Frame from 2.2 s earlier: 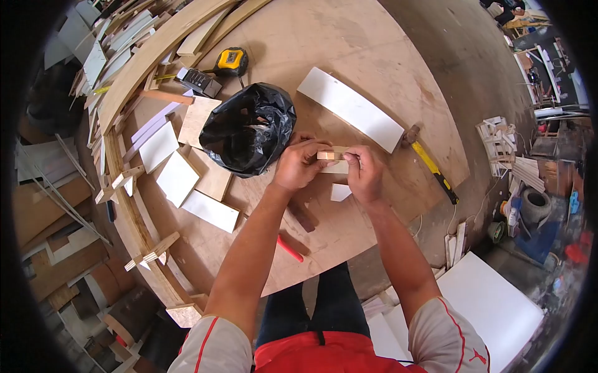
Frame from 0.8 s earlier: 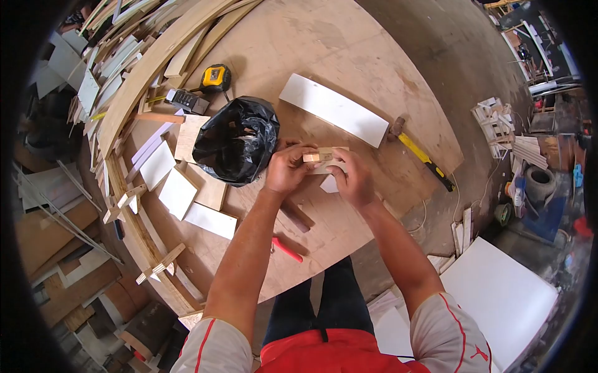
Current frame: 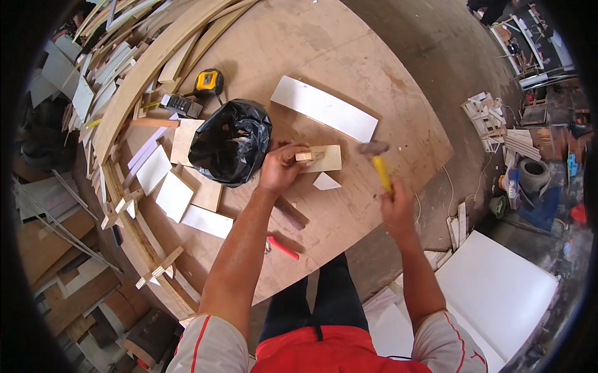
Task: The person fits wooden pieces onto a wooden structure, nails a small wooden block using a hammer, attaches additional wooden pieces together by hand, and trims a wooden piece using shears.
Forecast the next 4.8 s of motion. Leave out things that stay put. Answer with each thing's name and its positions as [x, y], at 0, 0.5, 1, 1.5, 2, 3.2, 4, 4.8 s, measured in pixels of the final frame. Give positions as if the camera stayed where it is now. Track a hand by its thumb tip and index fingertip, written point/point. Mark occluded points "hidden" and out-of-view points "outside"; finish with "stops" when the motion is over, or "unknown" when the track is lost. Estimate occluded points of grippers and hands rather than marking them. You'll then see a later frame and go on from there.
yellow-handled hammer: [382, 173] [363, 185] [365, 195] [366, 201] [359, 197] [352, 178] [398, 151] [398, 151]
small wooden plate with attached block: [319, 159] [320, 158] [320, 158] [321, 158] [321, 158] [318, 159] [315, 165] [311, 176]
left hand: [306, 164]/[307, 150] [307, 165]/[306, 151] [306, 163]/[306, 150] [305, 162]/[306, 150] [305, 164]/[307, 150] [306, 163]/[307, 150] [303, 172]/[302, 157] [300, 188]/[313, 163]
right hand: [383, 190]/[385, 180] [358, 197]/[369, 170] [358, 201]/[373, 177] [351, 198]/[363, 176] [352, 203]/[364, 181] [351, 194]/[360, 171] [341, 164]/[343, 146] [347, 165]/[346, 152]

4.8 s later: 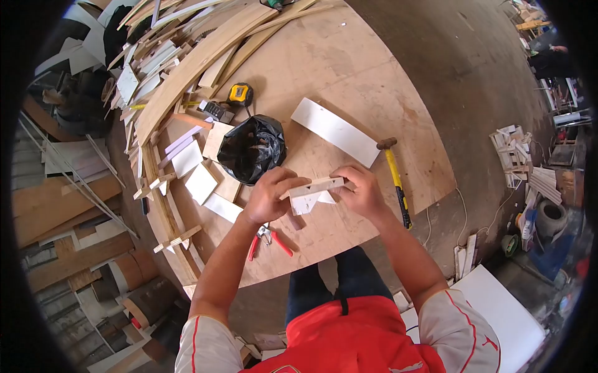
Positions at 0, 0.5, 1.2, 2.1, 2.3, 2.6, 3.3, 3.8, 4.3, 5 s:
small wooden plate with attached block: [313, 188] [302, 189] [298, 205] [300, 174] [301, 175] stops
small metal nail: hidden hidden hidden hidden hidden hidden hidden hidden [250, 142] [290, 182]
left hand: [295, 198]/[306, 181] [295, 202]/[287, 177] [288, 221]/[286, 204] [291, 190]/[277, 175] [281, 188]/[270, 181] [255, 161]/[252, 152] [250, 160]/[245, 153] [242, 154]/[241, 153] [235, 159]/[234, 158] [282, 192]/[277, 183]
right hand: [334, 187]/[334, 176] [316, 188]/[315, 186] [312, 200]/[310, 201] [312, 170]/[317, 157] [312, 165]/[316, 153] [261, 155]/[258, 150] [257, 141]/[260, 138] [250, 146]/[254, 144] [255, 147]/[254, 148] [296, 179]/[295, 180]

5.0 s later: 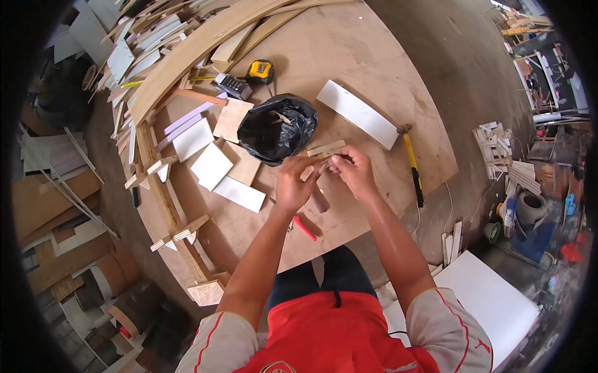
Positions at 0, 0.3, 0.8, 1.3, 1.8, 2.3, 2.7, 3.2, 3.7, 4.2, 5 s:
small metal nail: [326, 159] [351, 156] [329, 146] [329, 143] [328, 140] [328, 138] [328, 157] [327, 153] [325, 156] stops
left hand: [320, 169]/[315, 159] [323, 168]/[316, 151] [308, 158]/[304, 147] [266, 139]/[254, 132] [263, 141]/[254, 132] [307, 162]/[303, 147] [323, 162]/[319, 148] stops
right hand: [334, 156]/[332, 157] [346, 156]/[348, 154] [327, 145]/[331, 144] [273, 123]/[272, 120] [269, 126]/[269, 122] [331, 137]/[330, 134] [334, 153]/[335, 153] stops

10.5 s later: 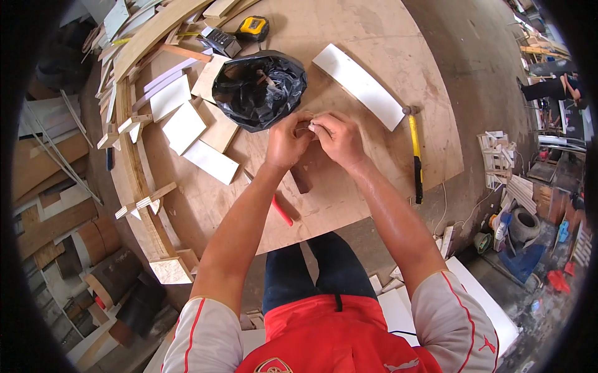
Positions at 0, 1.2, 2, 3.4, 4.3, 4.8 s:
yellow-handled hammer: [416, 151] [416, 151] [416, 151] [415, 146] [354, 155] [362, 163]
right hand: [315, 125]/[315, 124] [318, 122]/[318, 118] [316, 123]/[317, 120] [411, 149]/[421, 149] [359, 172]/[365, 150] [366, 176]/[370, 159]

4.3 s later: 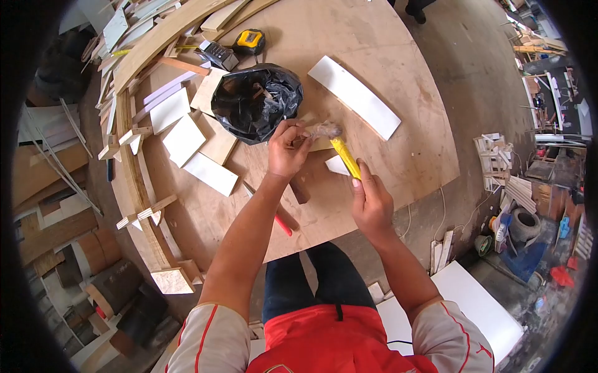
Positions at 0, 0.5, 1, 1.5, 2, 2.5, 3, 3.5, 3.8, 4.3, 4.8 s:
yellow-handled hammer: [350, 165] [358, 173] [348, 168] [345, 169] [345, 165] [343, 175] [332, 175] [337, 168] [351, 169] [339, 167] [334, 169]
right hand: [355, 182]/[361, 160] [363, 185]/[366, 168] [351, 183]/[356, 164] [347, 181]/[353, 161] [345, 178]/[353, 158] [338, 183]/[338, 170] [335, 192]/[344, 168] [338, 187]/[346, 162] [343, 186]/[356, 158] [341, 188]/[347, 162] [335, 188]/[341, 163]

